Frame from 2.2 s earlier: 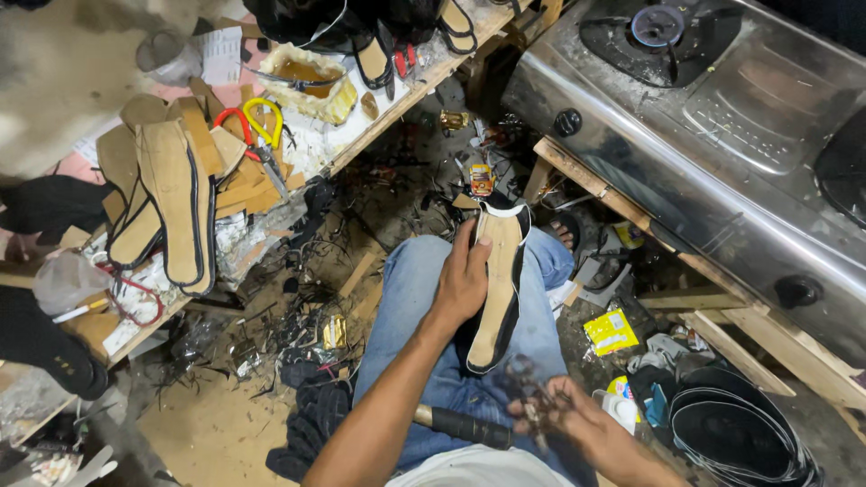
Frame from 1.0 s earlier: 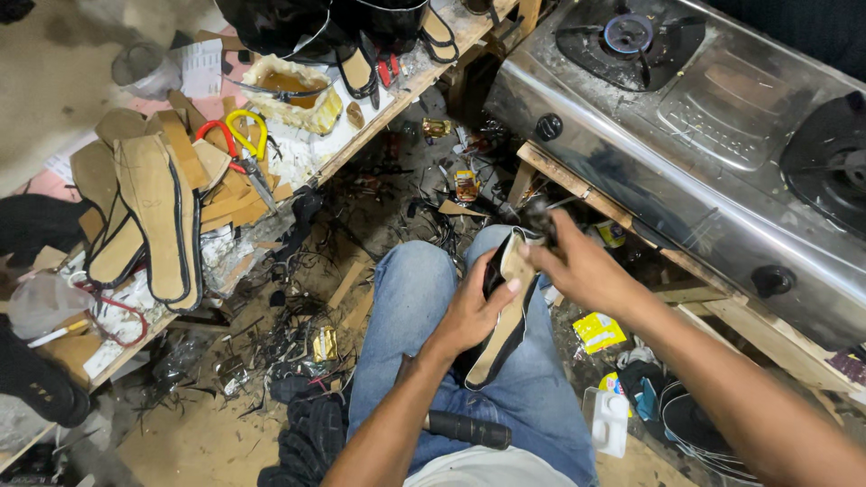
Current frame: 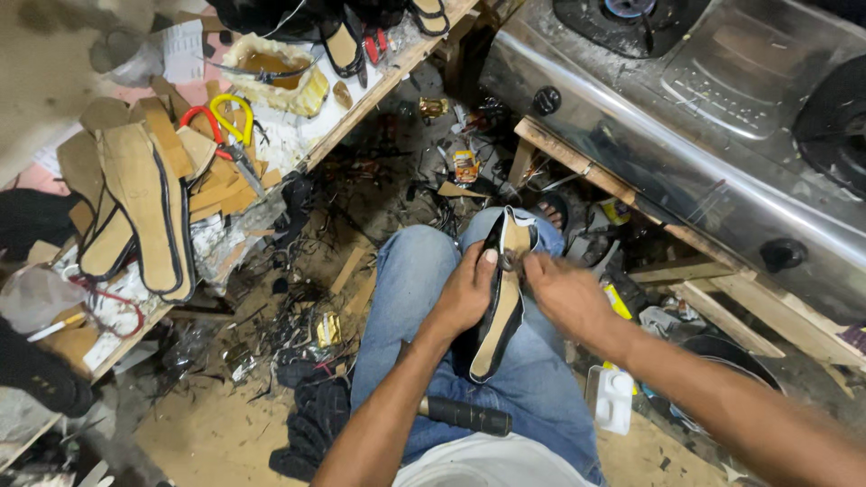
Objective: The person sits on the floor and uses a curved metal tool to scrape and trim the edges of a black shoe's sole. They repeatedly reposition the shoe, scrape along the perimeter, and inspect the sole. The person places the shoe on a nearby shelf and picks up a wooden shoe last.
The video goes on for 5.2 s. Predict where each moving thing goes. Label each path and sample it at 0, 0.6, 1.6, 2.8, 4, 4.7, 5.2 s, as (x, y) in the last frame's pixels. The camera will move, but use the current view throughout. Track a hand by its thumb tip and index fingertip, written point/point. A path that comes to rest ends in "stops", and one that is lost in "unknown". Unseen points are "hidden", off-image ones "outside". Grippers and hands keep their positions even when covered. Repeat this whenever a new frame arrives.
black shoe on a wooden last: (497, 295) (496, 298) (501, 301) (508, 306) (501, 313) (513, 320) (509, 327)
metal lasting pincers: (514, 264) (518, 263) (527, 261) (531, 259) (520, 256) (535, 264) (538, 278)
left hand: (494, 254)/(495, 243) (495, 250)/(510, 251) (506, 254)/(510, 244) (517, 260)/(508, 232) (504, 257)/(504, 238) (515, 262)/(511, 246) (520, 265)/(528, 254)
right hand: (542, 282)/(537, 264) (548, 281)/(542, 270) (561, 279)/(550, 258) (563, 278)/(563, 269) (565, 267)/(551, 247) (573, 282)/(569, 263) (576, 304)/(569, 288)

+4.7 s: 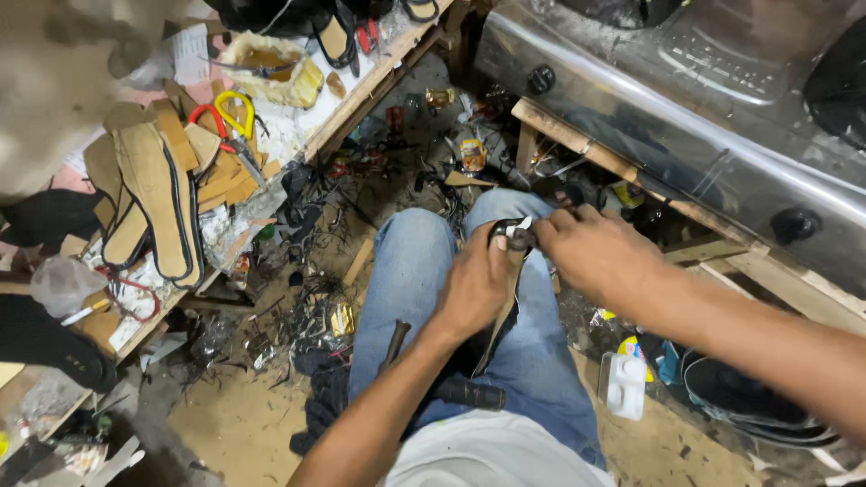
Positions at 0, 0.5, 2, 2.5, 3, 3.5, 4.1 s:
black shoe on a wooden last: (501, 295) (496, 302) (441, 261) (364, 230) (358, 219) (361, 227) (352, 223)
metal lasting pincers: (522, 239) (522, 253) (508, 276) hidden hidden hidden hidden
cobbler's hammer with black-wrapped handle: (453, 391) (453, 391) (453, 391) (439, 388) (452, 317) (455, 242) (422, 276)
left hand: (500, 237)/(499, 223) (504, 240)/(515, 230) (458, 257)/(450, 218) (319, 192)/(328, 174) (306, 168)/(334, 146) (279, 182)/(339, 149) (267, 192)/(303, 154)
right hand: (560, 256)/(555, 237) (563, 278)/(557, 262) (487, 305)/(480, 312) (464, 403)/(467, 376) (431, 343)/(435, 332) (414, 260)/(413, 237) (393, 295)/(384, 275)

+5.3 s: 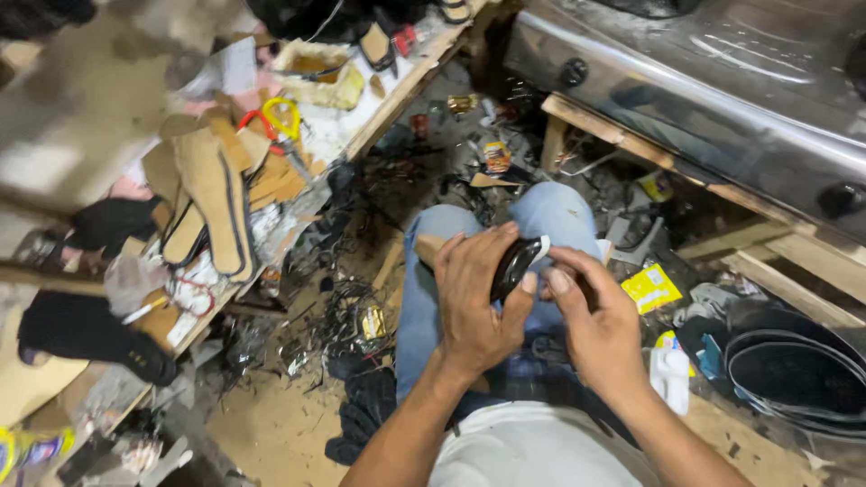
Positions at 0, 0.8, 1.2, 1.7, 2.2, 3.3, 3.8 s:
black shoe on a wooden last: (494, 264) (471, 297) (643, 80) outside (576, 120) (438, 208) (470, 223)
metal lasting pincers: (547, 352) (547, 352) (547, 352) (547, 352) (547, 352) (502, 247) (500, 235)
left hand: (526, 275)/(510, 231) (386, 203)/(426, 186) (443, 220)/(457, 209) (444, 225)/(451, 212) (464, 201)/(457, 178) (416, 201)/(427, 173) (459, 229)/(464, 194)
right hand: (547, 292)/(544, 274) (539, 299)/(507, 282) (652, 118)/(649, 113) outside (614, 81)/(602, 79) (503, 278)/(508, 253) (553, 255)/(538, 223)

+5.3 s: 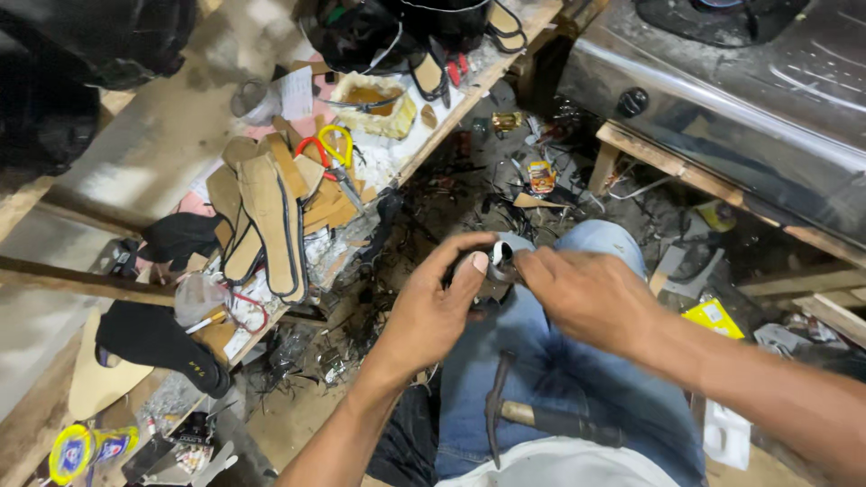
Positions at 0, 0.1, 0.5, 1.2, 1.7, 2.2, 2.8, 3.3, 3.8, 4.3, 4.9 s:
black shoe on a wooden last: (480, 273) (488, 269) (503, 266) (479, 269) (488, 281) (481, 286) (466, 290) (474, 280) (488, 260) (488, 258) (478, 263)
metal lasting pincers: (506, 271) (511, 270) (528, 261) (499, 261) (519, 277) (509, 289) (487, 305) (463, 335) (475, 329) (489, 320) (582, 343)
left hand: (482, 260)/(493, 241) (488, 259)/(491, 235) (496, 254)/(497, 217) (473, 251)/(481, 229) (492, 266)/(488, 233) (480, 275)/(482, 244) (460, 288)/(461, 265) (441, 308)/(441, 284) (451, 309)/(447, 285) (461, 310)/(452, 283) (459, 280)/(437, 248)
right hand: (547, 291)/(533, 270) (562, 287)/(541, 255) (550, 287)/(550, 273) (525, 286)/(517, 265) (526, 310)/(541, 306) (528, 318)/(527, 309) (511, 323)/(499, 301) (506, 342)/(492, 320) (511, 336)/(499, 320) (485, 330)/(489, 351) (576, 364)/(588, 318)

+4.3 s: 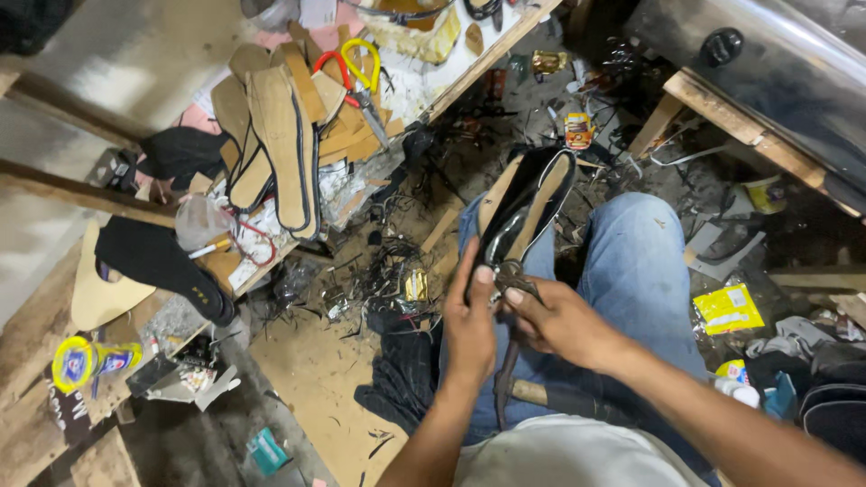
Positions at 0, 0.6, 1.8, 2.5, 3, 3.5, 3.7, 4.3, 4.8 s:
black shoe on a wooden last: (525, 216) (516, 221) (604, 254) (597, 272) (570, 262) (507, 260) (497, 257) (487, 242) (482, 273)
metal lasting pincers: (520, 285) (620, 322) (566, 426) stops
cobbler's hammer with black-wrapped handle: (555, 398) (555, 398) (728, 327) (845, 395) outside (684, 281) (646, 271) (553, 343) (551, 405)
left hand: (488, 270)/(479, 239) (491, 237)/(470, 198) (591, 183)/(582, 195) (569, 206)/(576, 218) (561, 235)/(565, 205) (459, 233)/(481, 204) (442, 229)/(466, 204) (406, 211)/(430, 174) (359, 214)/(391, 217)
right hand: (510, 295)/(511, 316) (605, 342)/(624, 294) (740, 312)/(687, 314) (737, 302)/(705, 287) outside/(837, 262) (693, 243)/(635, 276) (648, 239)/(604, 281) (544, 340)/(545, 336) (567, 311)/(562, 266)

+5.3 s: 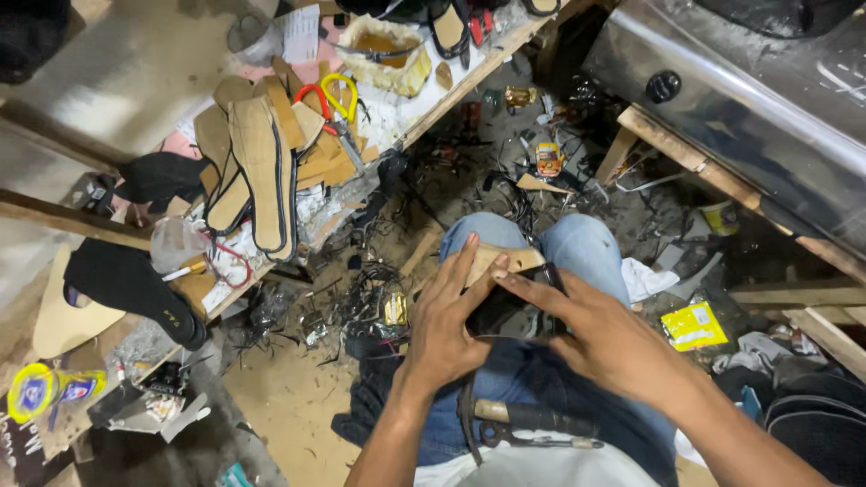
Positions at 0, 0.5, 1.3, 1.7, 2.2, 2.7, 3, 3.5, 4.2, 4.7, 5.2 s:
black shoe on a wooden last: (507, 291) (492, 253) (439, 272) (464, 273) (427, 284) (486, 293) (487, 340) (542, 266) outside outside (499, 248)
left hand: (495, 319)/(504, 251) (504, 280)/(463, 219) (415, 245)/(435, 231) (393, 255)/(402, 218) (398, 281)/(412, 261) (431, 256)/(415, 216) (468, 279)/(450, 227) (445, 251)/(434, 215) (346, 359)/(356, 348) (383, 307)/(388, 299) (496, 262)/(465, 221)
right hand: (546, 346)/(510, 278) (504, 270)/(508, 204) (488, 265)/(480, 236) (485, 321)/(505, 247) (424, 309)/(426, 261) (503, 235)/(487, 240) (507, 272)/(494, 263) (607, 263)/(542, 271) (756, 22)/outside (720, 54)/outside (521, 266)/(521, 273)

